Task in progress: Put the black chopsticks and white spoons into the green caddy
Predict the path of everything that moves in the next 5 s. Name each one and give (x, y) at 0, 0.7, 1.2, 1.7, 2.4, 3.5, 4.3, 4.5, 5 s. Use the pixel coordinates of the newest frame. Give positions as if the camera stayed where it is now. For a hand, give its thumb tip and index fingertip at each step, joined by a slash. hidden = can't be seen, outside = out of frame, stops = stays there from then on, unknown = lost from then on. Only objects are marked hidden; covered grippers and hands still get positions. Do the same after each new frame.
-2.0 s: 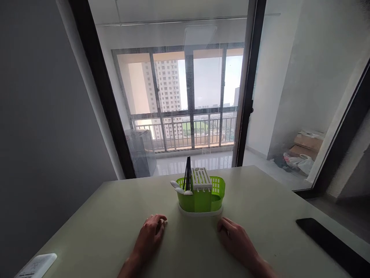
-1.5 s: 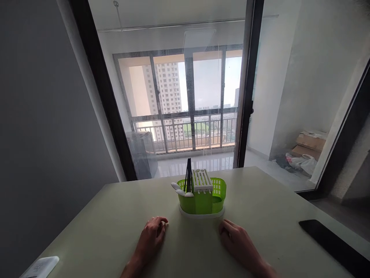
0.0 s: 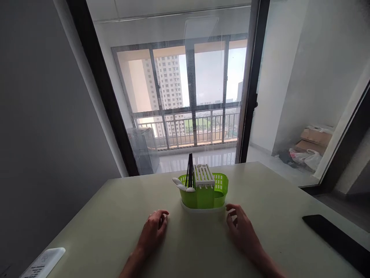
bunch of black chopsticks: (190, 171) (190, 171) (189, 171) (157, 153) (118, 248) (114, 250) (126, 247) stops
bunch of white spoons: (182, 185) (182, 185) (182, 185) (182, 185) (182, 185) (182, 185) (190, 188) (191, 186) (181, 168)
left hand: (168, 216)/(170, 216) (187, 157)/(182, 156) (196, 156)/(192, 160) (142, 147)/(145, 147) (138, 211)/(134, 213) (145, 207)/(140, 200) (197, 192)/(193, 187) (199, 191)/(196, 186) (178, 158)/(173, 161)
right hand: (229, 216)/(226, 211) (228, 222)/(225, 224) stops

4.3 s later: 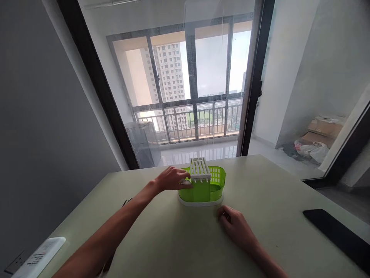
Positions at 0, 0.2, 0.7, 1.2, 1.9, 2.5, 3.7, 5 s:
green plastic caddy: (201, 187) (201, 187) (201, 187) (201, 187) (201, 187) (201, 187) (166, 175) (135, 179)
bunch of white spoons: (185, 182) (186, 181) (174, 163) (144, 192) (134, 234) (132, 231) stops
left hand: (192, 187)/(188, 182) (193, 186)/(191, 181) (172, 153)/(167, 155) (150, 175)/(139, 185) (148, 214)/(133, 214) (150, 205)/(143, 208) (167, 165)/(169, 158) (189, 215)/(184, 225)

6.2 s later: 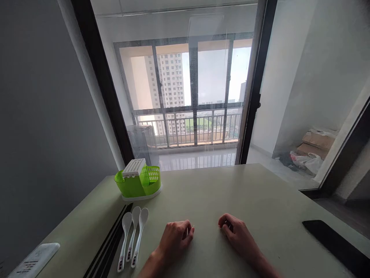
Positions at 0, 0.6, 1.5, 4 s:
bunch of black chopsticks: (111, 242) (111, 242) (111, 242) (174, 224)
left hand: (192, 228)/(190, 237) (192, 228)/(190, 237) (192, 229)/(190, 237) (161, 251)/(166, 239)
right hand: (224, 225)/(221, 229) (224, 225)/(221, 229) (223, 225)/(220, 229) (211, 233)/(204, 217)

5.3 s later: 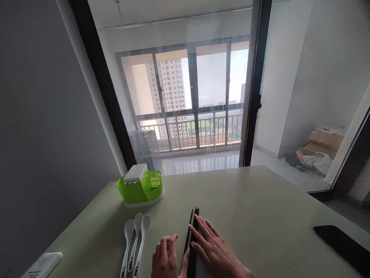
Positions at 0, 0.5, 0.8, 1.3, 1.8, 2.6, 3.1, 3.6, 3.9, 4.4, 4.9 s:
green plastic caddy: (140, 188) (140, 188) (140, 188) (140, 188) (140, 188) (140, 188) (140, 188) (140, 188) (139, 187) (183, 186) (195, 185)
bunch of black chopsticks: (191, 242) (191, 234) stops
bunch of white spoons: (135, 242) (136, 235) (139, 231) (155, 224) (214, 222) (215, 225) (216, 229) (218, 234) stops
left hand: (182, 251)/(178, 237) (137, 245)/(124, 240) (135, 239)/(132, 242) (148, 235)/(151, 234) (208, 242)/(209, 225) (211, 240)/(213, 228) (220, 251)/(209, 230) (156, 179)/(150, 172) (144, 176)/(139, 170) (188, 175)/(188, 170) (188, 181)/(188, 169)
right hand: (194, 247)/(188, 226) (196, 241)/(192, 221) (196, 241)/(192, 221) (195, 237)/(193, 219) (221, 210)/(216, 202) (217, 213)/(212, 212) (217, 214)/(212, 213) (220, 211)/(216, 209) (222, 211)/(219, 208) (220, 212)/(217, 210) (228, 210)/(224, 208)

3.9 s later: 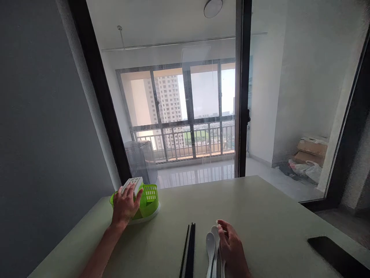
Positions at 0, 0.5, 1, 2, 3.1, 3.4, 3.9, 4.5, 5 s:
green plastic caddy: (135, 202) (180, 200) (192, 199) stops
left hand: (141, 191)/(136, 184) (185, 188)/(185, 183) (185, 195)/(185, 182) (159, 237)/(154, 249) (158, 239)/(155, 251) (158, 239)/(155, 251) (158, 239)/(155, 251) (160, 239)/(157, 251) (184, 259)/(175, 267)
right hand: (220, 226)/(217, 223) (218, 228)/(216, 225) (226, 225)/(222, 223) (236, 227)/(237, 237) (236, 227)/(236, 238) (235, 227)/(236, 237) (235, 227)/(235, 237) (236, 227)/(233, 235) (215, 214)/(208, 201)

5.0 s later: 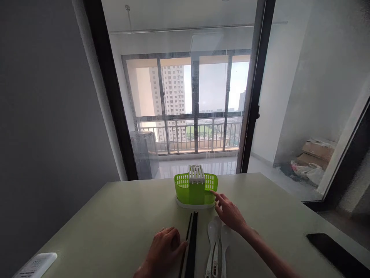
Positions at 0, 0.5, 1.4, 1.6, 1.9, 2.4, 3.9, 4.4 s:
pair of black chopsticks: hidden (186, 249) (182, 222) (184, 226) (187, 229) (190, 231) (188, 175) (190, 176)
left hand: (185, 242)/(177, 248) (187, 252)/(179, 250) (166, 234)/(172, 239) (181, 231)/(184, 232) (189, 235)/(189, 239) (193, 246)/(193, 246) (179, 229)/(181, 233) (183, 236)/(184, 245)
right hand: (217, 204)/(210, 192) (219, 204)/(213, 199) (219, 242)/(207, 234) (208, 229)/(201, 223) (184, 220)/(188, 221) (187, 210)/(189, 214) (188, 157)/(190, 160) (189, 160)/(190, 159)

